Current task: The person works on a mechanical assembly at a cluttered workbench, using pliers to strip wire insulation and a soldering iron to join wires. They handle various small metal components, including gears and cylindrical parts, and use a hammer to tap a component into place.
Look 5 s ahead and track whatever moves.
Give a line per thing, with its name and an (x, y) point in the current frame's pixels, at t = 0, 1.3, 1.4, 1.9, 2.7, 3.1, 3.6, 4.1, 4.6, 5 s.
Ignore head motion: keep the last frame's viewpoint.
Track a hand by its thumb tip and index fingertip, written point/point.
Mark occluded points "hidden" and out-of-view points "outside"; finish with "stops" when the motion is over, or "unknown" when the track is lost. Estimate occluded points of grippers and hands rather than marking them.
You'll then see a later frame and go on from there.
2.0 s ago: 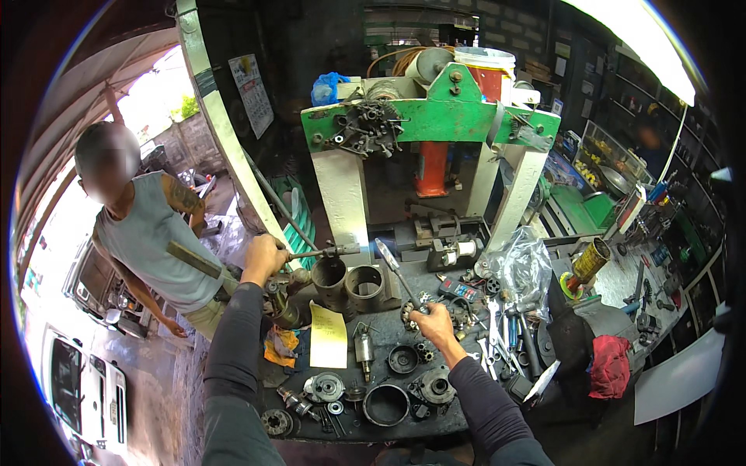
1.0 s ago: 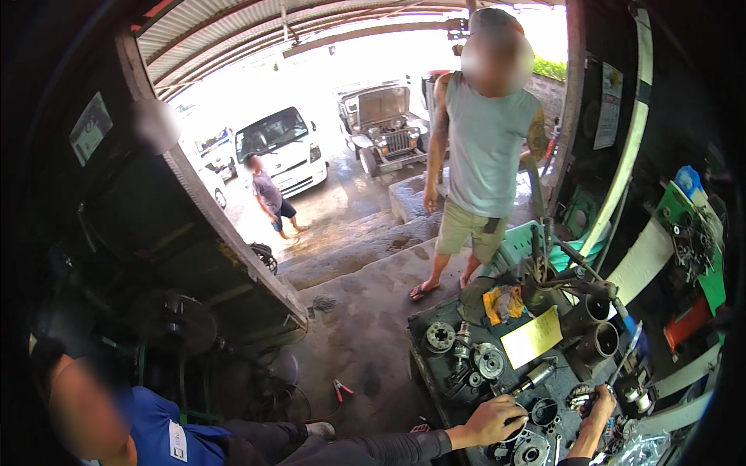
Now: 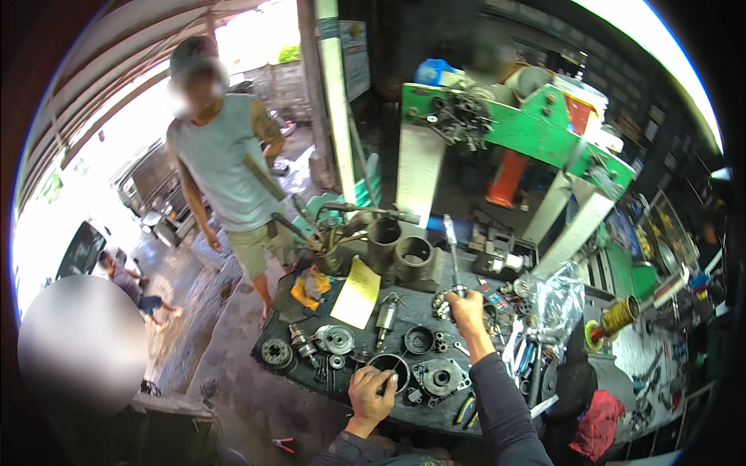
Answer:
left hand: (396, 376)/(392, 373) (392, 388)/(387, 389) (392, 388)/(387, 389) (392, 384)/(386, 385) (389, 384)/(382, 385) stops

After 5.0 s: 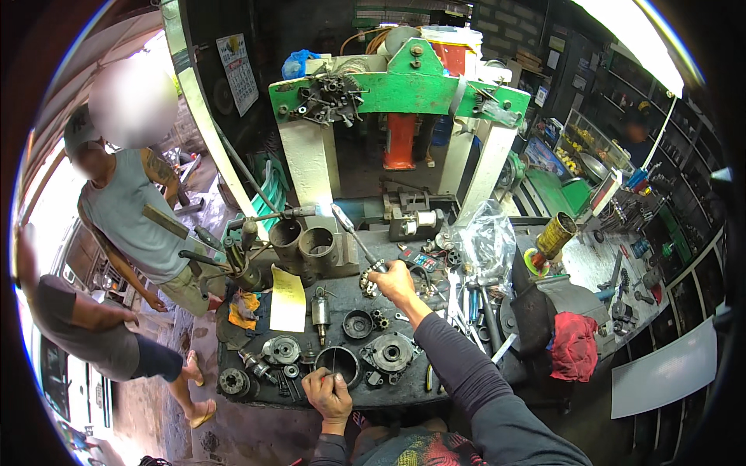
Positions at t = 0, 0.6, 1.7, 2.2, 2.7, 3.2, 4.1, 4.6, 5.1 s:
soldering iron with copper tip: (359, 241) (360, 238) (581, 218) (589, 219) (523, 212) (363, 246) stops
right hand: (371, 277)/(379, 279) (372, 276)/(378, 279) (597, 228)/(600, 211) (611, 228)/(618, 211) (553, 252)/(556, 238) (376, 272)/(384, 281) (366, 276)/(369, 274) stops

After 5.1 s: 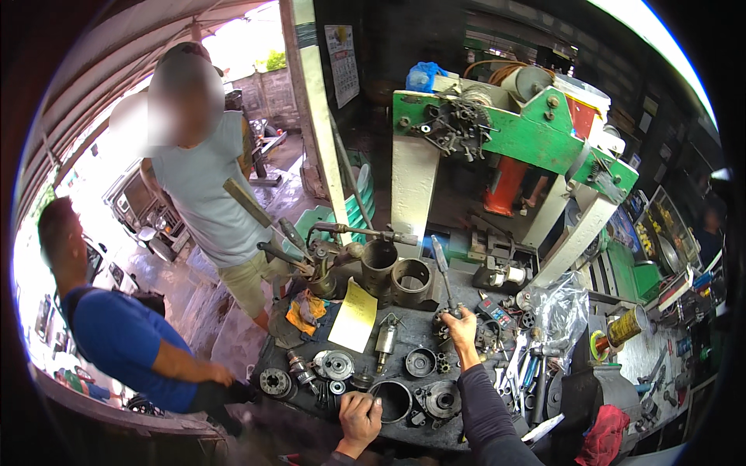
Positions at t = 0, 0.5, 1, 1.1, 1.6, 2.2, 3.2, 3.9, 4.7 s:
soldering iron with copper tip: (445, 278) (451, 274) (461, 268) (460, 268) (460, 271) (453, 276) (425, 275) stops
left hand: (380, 401)/(375, 403) (382, 399)/(378, 400) (389, 393)/(383, 396) (389, 392)/(382, 396) (390, 394)/(384, 395) (380, 398)/(376, 399) (380, 398)/(376, 400) (336, 401)/(342, 406) (308, 439)/(307, 452)
right hand: (443, 314)/(445, 312) (447, 313)/(449, 310) (458, 302)/(460, 303) (457, 301)/(460, 304) (455, 307)/(458, 310) (444, 315)/(447, 316) (404, 296)/(403, 310) (399, 292)/(401, 307) (406, 294)/(405, 312)

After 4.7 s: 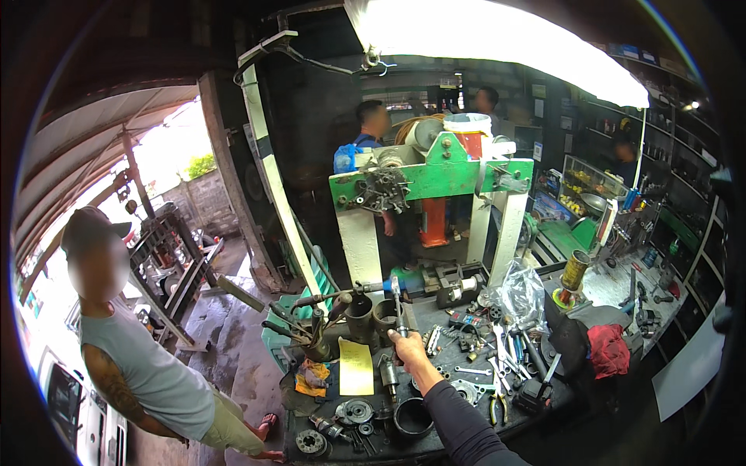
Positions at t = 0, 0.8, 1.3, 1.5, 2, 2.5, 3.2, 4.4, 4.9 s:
left hand: outside outside outside outside outside outside outside outside (299, 334)/(300, 344)

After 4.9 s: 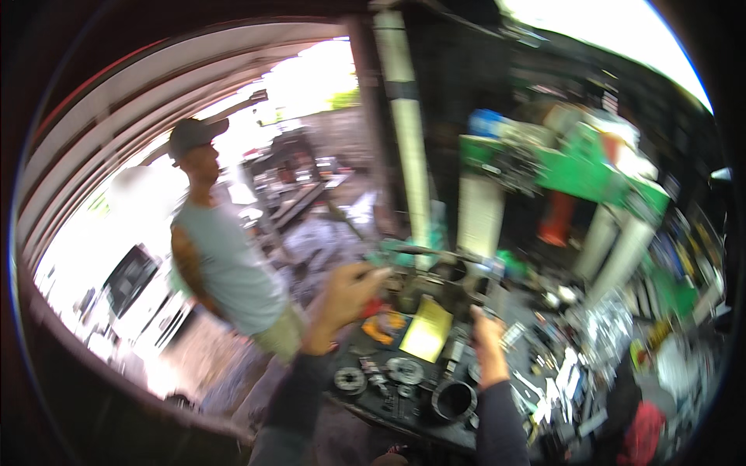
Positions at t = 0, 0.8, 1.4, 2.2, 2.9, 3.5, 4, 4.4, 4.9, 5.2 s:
soldering iron with copper tip: (481, 291) (499, 288) (498, 291) stops
red spool of solder wire: (372, 308) (406, 275) (420, 261) (414, 263) stops
left hand: (385, 275)/(382, 285) (425, 247)/(425, 242) (424, 248)/(424, 246) (422, 249)/(419, 245) stops

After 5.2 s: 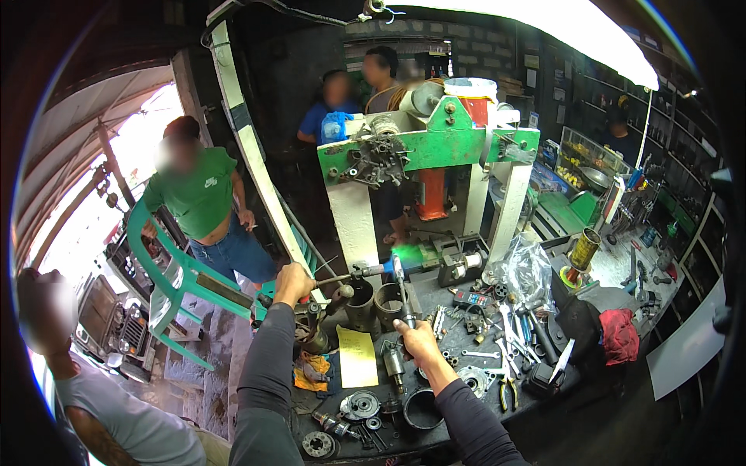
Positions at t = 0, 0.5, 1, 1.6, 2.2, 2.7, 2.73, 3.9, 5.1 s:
soldering iron with copper tip: (402, 291) (401, 291) (402, 291) (401, 291) (401, 291) (401, 291) (401, 291) (429, 298) (605, 234)
right hand: (395, 322)/(400, 334) (395, 319)/(401, 333) (396, 318)/(400, 332) (395, 320)/(401, 334) (394, 321)/(398, 333) (393, 320)/(399, 334) (394, 322)/(398, 334) (442, 324)/(448, 320) (619, 238)/(624, 226)

